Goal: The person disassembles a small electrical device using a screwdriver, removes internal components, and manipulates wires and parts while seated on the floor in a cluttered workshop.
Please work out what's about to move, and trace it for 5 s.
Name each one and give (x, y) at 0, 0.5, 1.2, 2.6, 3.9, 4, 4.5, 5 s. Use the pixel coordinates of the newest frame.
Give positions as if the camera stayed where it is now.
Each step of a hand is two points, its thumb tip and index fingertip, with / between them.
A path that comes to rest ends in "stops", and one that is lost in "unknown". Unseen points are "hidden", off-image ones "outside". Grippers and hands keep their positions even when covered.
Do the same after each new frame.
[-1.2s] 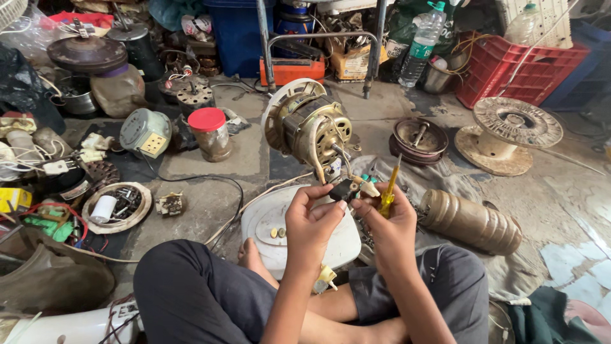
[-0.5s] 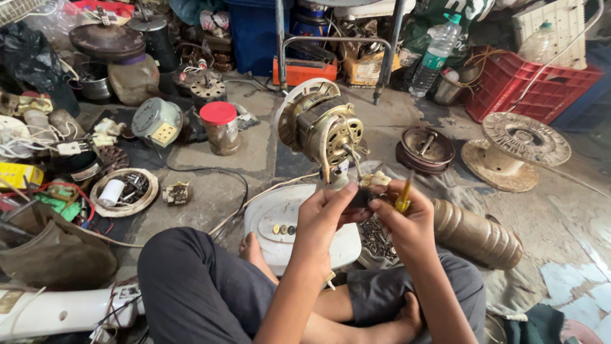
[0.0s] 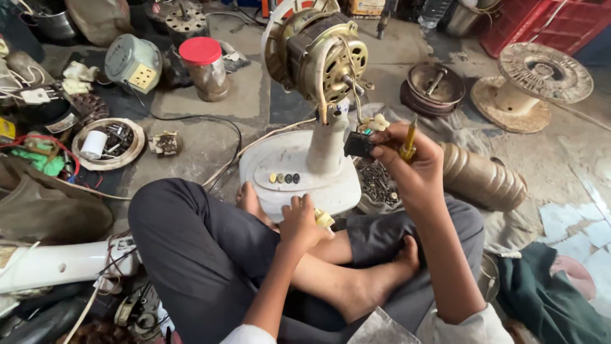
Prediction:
yellow screwdriver: (409, 143) (406, 153) (426, 157) (437, 175) (429, 199) (433, 202) (445, 183) (448, 168)
black wired capacitor: (359, 145) (357, 148) (368, 144) (371, 159) (368, 153) (368, 152) (366, 146) (363, 143)
white and yellow plastic gearbox: (323, 221) (336, 184) (359, 192) (373, 202) (364, 179) (363, 177) (360, 166) (356, 163)
left hand: (339, 235)/(308, 192) (348, 212)/(309, 150) (340, 166)/(345, 167) (333, 171)/(362, 177) (349, 155)/(360, 145) (349, 153)/(357, 143) (346, 144)/(357, 143) (347, 142)/(357, 139)
right hand: (379, 151)/(386, 133) (372, 154)/(376, 144) (383, 150)/(388, 139) (391, 169)/(395, 158) (394, 175)/(391, 159) (404, 177)/(397, 161) (457, 196)/(445, 157) (466, 186)/(461, 154)

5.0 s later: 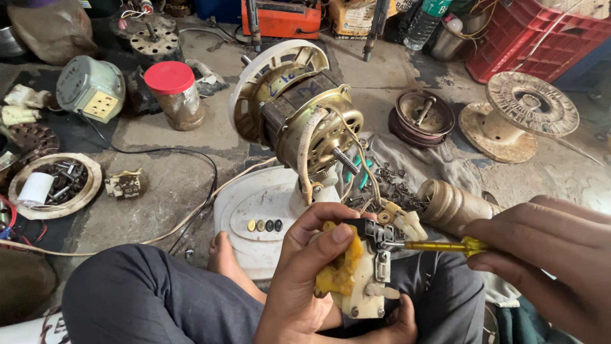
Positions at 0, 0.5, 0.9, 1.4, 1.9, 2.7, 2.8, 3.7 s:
yellow screwdriver: (456, 247) (469, 248) (458, 262) (473, 265) (452, 261) (485, 280) (473, 266) (452, 278)
black wired capacitor: (361, 228) (363, 230) (359, 230) (358, 234) (357, 239) (366, 241) (363, 238) (370, 248)
white and yellow plastic gearbox: (355, 273) (352, 271) (346, 270) (343, 274) (342, 278) (355, 282) (355, 280) (359, 287)
left hand: (341, 229)/(353, 218) (351, 236)/(358, 222) (350, 238)/(355, 221) (351, 245)/(355, 226) (351, 251)/(353, 228) (366, 255)/(361, 234) (364, 252)/(360, 231) (371, 262)/(365, 243)
right hand: (479, 271)/(471, 231) (485, 269)/(482, 227) (481, 274)/(477, 252) (458, 280)/(464, 243) (467, 286)/(466, 245) (483, 296)/(491, 262) (482, 290)/(482, 251) (475, 287)/(481, 281)

